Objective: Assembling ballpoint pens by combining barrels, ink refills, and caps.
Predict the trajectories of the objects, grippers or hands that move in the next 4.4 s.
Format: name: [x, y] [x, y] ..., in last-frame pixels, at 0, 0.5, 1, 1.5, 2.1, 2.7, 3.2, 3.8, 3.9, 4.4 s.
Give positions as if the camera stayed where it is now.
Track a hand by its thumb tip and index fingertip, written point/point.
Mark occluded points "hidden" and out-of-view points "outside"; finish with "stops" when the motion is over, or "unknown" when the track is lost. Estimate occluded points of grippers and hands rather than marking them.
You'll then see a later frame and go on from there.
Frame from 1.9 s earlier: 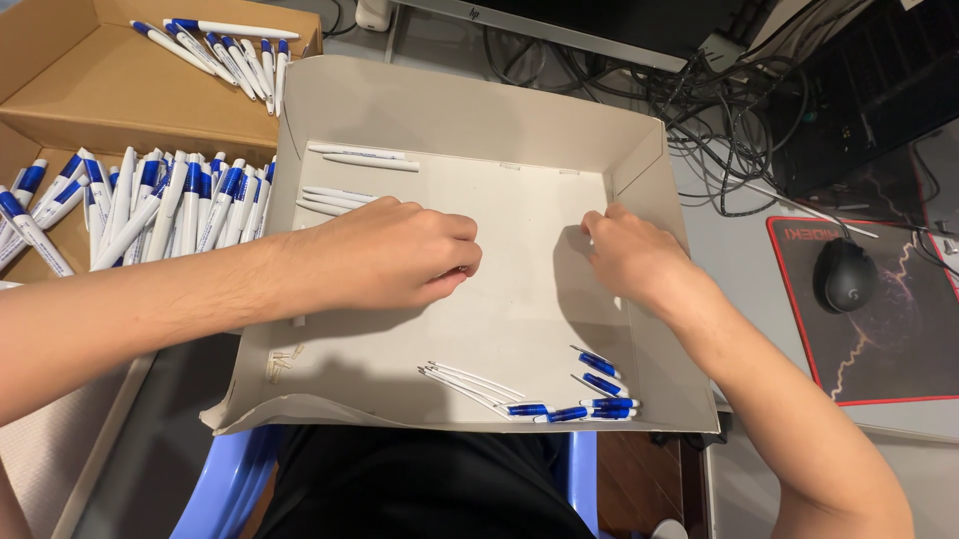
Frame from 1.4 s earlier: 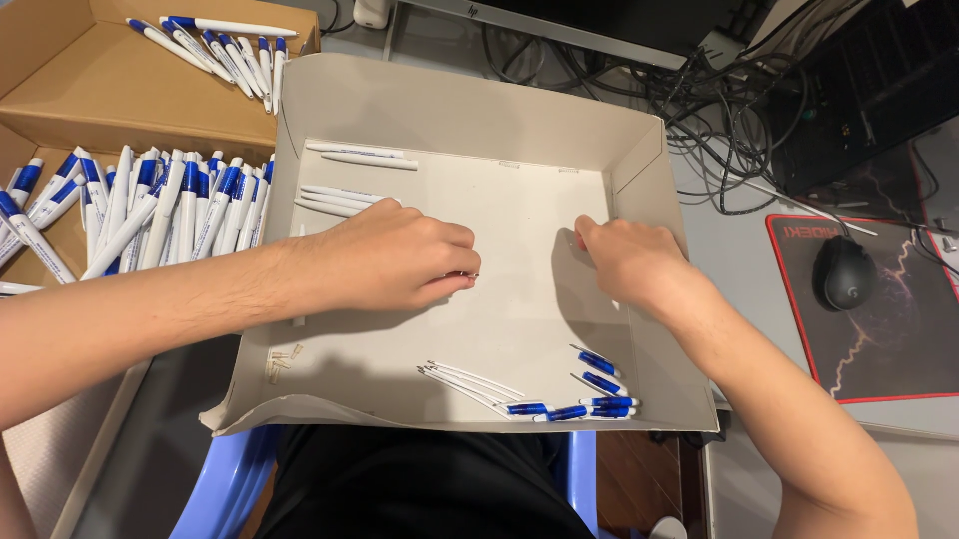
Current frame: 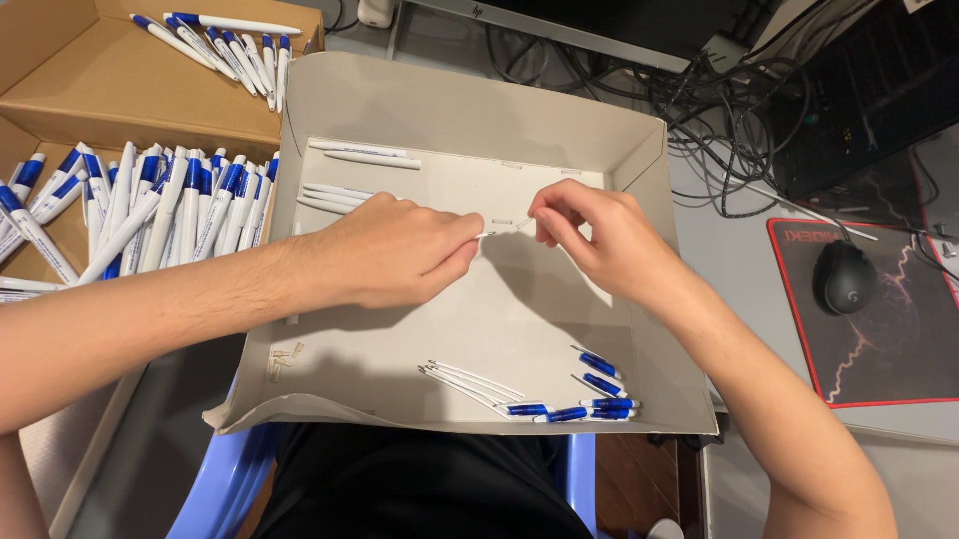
thin white ink refill: [485, 235] [494, 247] [494, 247] [490, 257] [480, 301] [493, 307] [500, 305] [495, 269] [497, 272] [531, 266]
small metal spring: [524, 223] [511, 242] [512, 241] hidden hidden hidden hidden [491, 268] hidden hidden
white pen barrel: [330, 207] [330, 207] [330, 207] [330, 207] [330, 207] [385, 220] [402, 226] [457, 269] [464, 273] [477, 272]
left hand: [459, 246]/[456, 262] [459, 256]/[457, 273] [463, 254]/[460, 270] [477, 268]/[475, 274] [482, 295]/[491, 277] [364, 217]/[372, 204] [386, 228]/[390, 219] [455, 276]/[455, 266] [460, 283]/[460, 270] [469, 282]/[468, 272]
right hand: [542, 215]/[532, 220] [530, 234]/[516, 236] [531, 237]/[516, 237] [521, 247]/[497, 248] [513, 281]/[494, 288] [505, 301]/[505, 310] [501, 300]/[498, 310] [510, 269]/[515, 284] [510, 273]/[516, 286] [526, 272]/[494, 259]

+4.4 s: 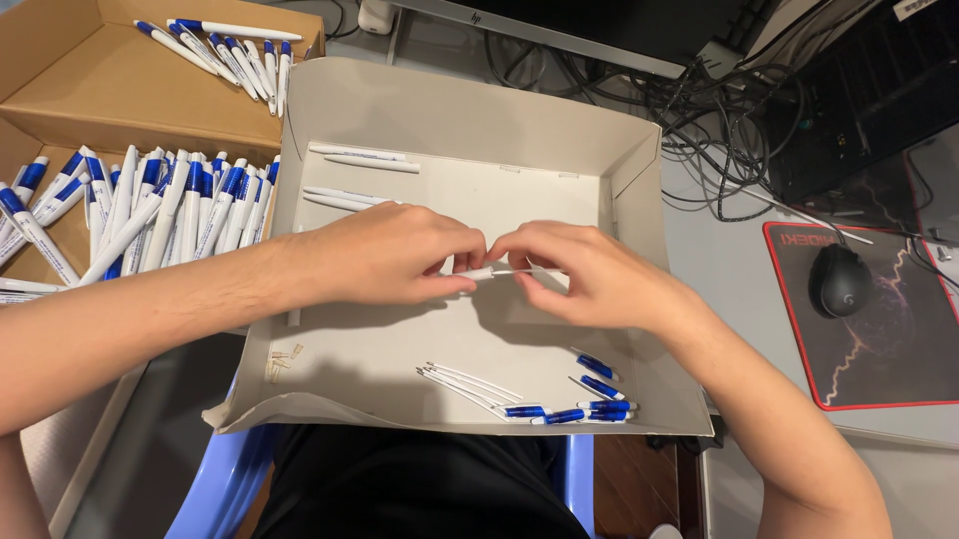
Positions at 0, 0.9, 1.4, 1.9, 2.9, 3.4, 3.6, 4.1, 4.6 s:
white pen barrel: [474, 274] [458, 260] [455, 266] [459, 258] [461, 278] [459, 265] [456, 264] [464, 260] [492, 272]
blue pen cap with white clip: [595, 365] [595, 365] [606, 369] [546, 301] [512, 287] [508, 276] [507, 264] [510, 271] [515, 300]
left hand: [467, 285]/[466, 275] [461, 251]/[489, 240] [461, 257]/[490, 249] [454, 271]/[446, 270] [462, 305]/[424, 291] [463, 280]/[457, 271] [456, 279]/[457, 265] [462, 273]/[461, 266] [465, 283]/[470, 259]
right hand: [523, 275]/[492, 262] [544, 345]/[589, 341] [596, 353]/[605, 352] [547, 287]/[550, 290] [507, 300]/[492, 291] [511, 285]/[486, 265] [516, 271]/[484, 264] [511, 279]/[485, 277] [511, 309]/[486, 306]

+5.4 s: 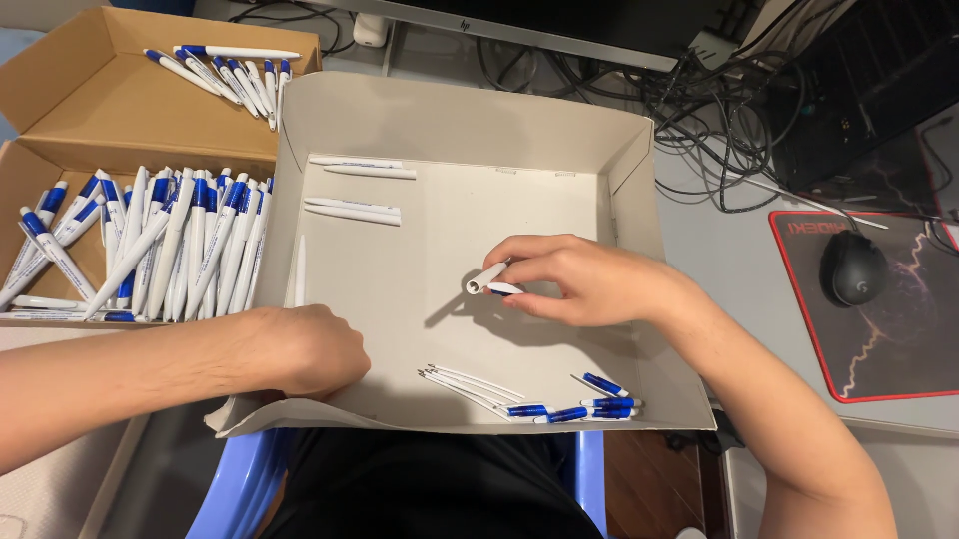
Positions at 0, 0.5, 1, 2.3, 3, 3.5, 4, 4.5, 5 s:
left hand: [300, 378]/[304, 384] [285, 373]/[297, 391] [300, 375]/[304, 391] [293, 377]/[299, 375] [295, 368]/[303, 359] [392, 330]/[377, 332] [460, 241]/[470, 236] [477, 254]/[487, 253] [473, 245]/[480, 246]
right hand: [508, 299]/[506, 303] [508, 299]/[506, 301] [508, 298]/[504, 300] [510, 298]/[506, 300] [510, 298]/[506, 301] [509, 294]/[501, 299] [511, 293]/[499, 299] [510, 295]/[490, 297] [510, 295]/[488, 295]

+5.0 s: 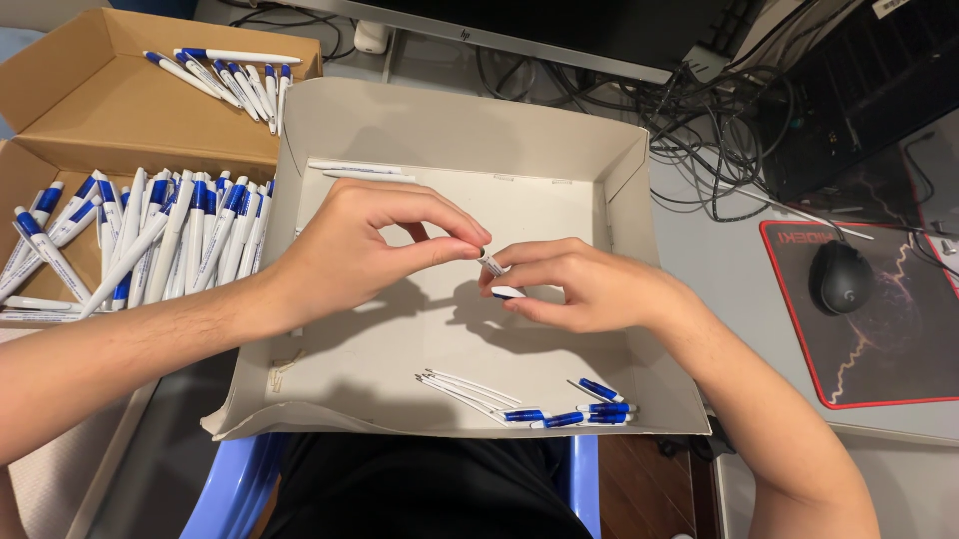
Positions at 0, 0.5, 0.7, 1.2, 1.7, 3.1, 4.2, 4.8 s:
white pen barrel: [491, 265] [497, 271] [496, 270] [494, 269] [490, 261] [461, 256] [445, 269] [428, 289]
blue pen cap with white clip: [508, 293] [509, 293] [508, 294] [507, 296] [509, 295] [531, 237] [507, 215] [497, 231]
left hand: [472, 248]/[479, 249] [485, 263]/[492, 263] [484, 261]/[491, 264] [483, 253]/[486, 253] [475, 233]/[480, 228] [454, 238]/[476, 220] [453, 257]/[466, 224] [455, 262]/[460, 246]
right hand: [507, 299]/[485, 299] [507, 300]/[493, 303] [508, 304]/[497, 308] [506, 304]/[496, 310] [506, 303]/[498, 309] [523, 256]/[502, 244] [505, 218]/[496, 200] [493, 232]/[478, 222]

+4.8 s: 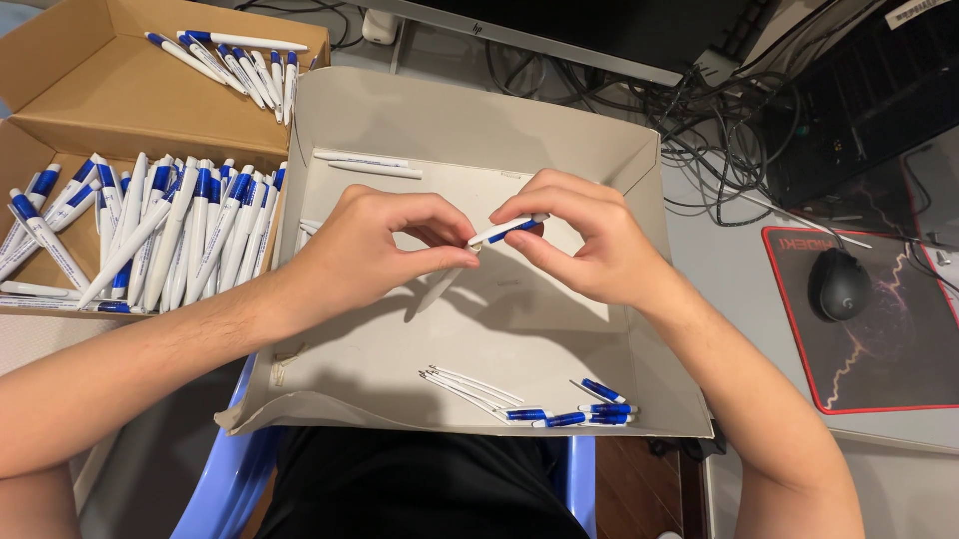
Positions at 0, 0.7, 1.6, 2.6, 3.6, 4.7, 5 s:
white pen barrel: [441, 286] [433, 296] [447, 261] [461, 273] [462, 277] stops
blue pen cap with white clip: [512, 229] [503, 239] [501, 253] [496, 272] [497, 277] [484, 277] [488, 278]
left hand: [469, 260]/[474, 244] [470, 268]/[475, 241] [478, 279]/[481, 249] [467, 280]/[469, 289] [470, 285]/[479, 284] [471, 296]/[483, 286] [475, 293]/[485, 286]
right hand: [508, 230]/[494, 220] [501, 241]/[485, 231] [496, 262]/[491, 241] [498, 280]/[499, 274] [499, 281]/[522, 289] [500, 272]/[530, 302] [505, 268]/[529, 305]

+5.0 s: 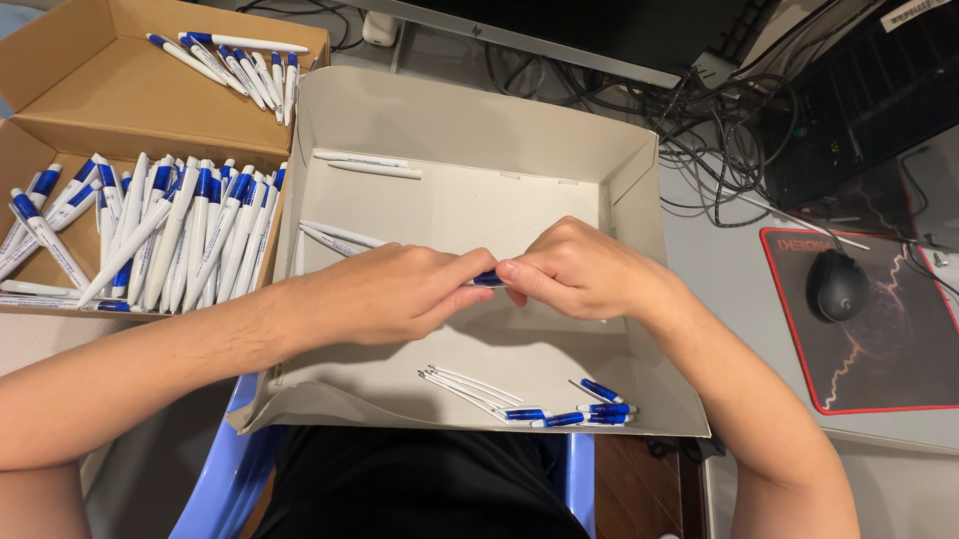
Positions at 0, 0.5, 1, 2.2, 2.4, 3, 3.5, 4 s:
white pen barrel: [468, 281] [470, 275] [463, 279] [479, 244] [451, 257] [473, 277] [477, 281] [464, 296]
blue pen cap with white clip: [487, 279] [497, 271] [487, 271] [516, 232] [515, 241] [515, 277] [517, 281] [507, 300]
left hand: [474, 293]/[484, 286] [467, 281]/[476, 283] [471, 286]/[471, 286] [462, 247]/[465, 285] [464, 266]/[470, 286] [481, 292]/[501, 275] [473, 285]/[483, 286] [469, 304]/[473, 304]
right hand: [504, 268]/[527, 305] [493, 278]/[501, 278] [496, 273]/[518, 282] [520, 229]/[516, 241] [519, 240]/[504, 234] [529, 269]/[542, 300] [528, 290]/[513, 280] [522, 294]/[539, 319]

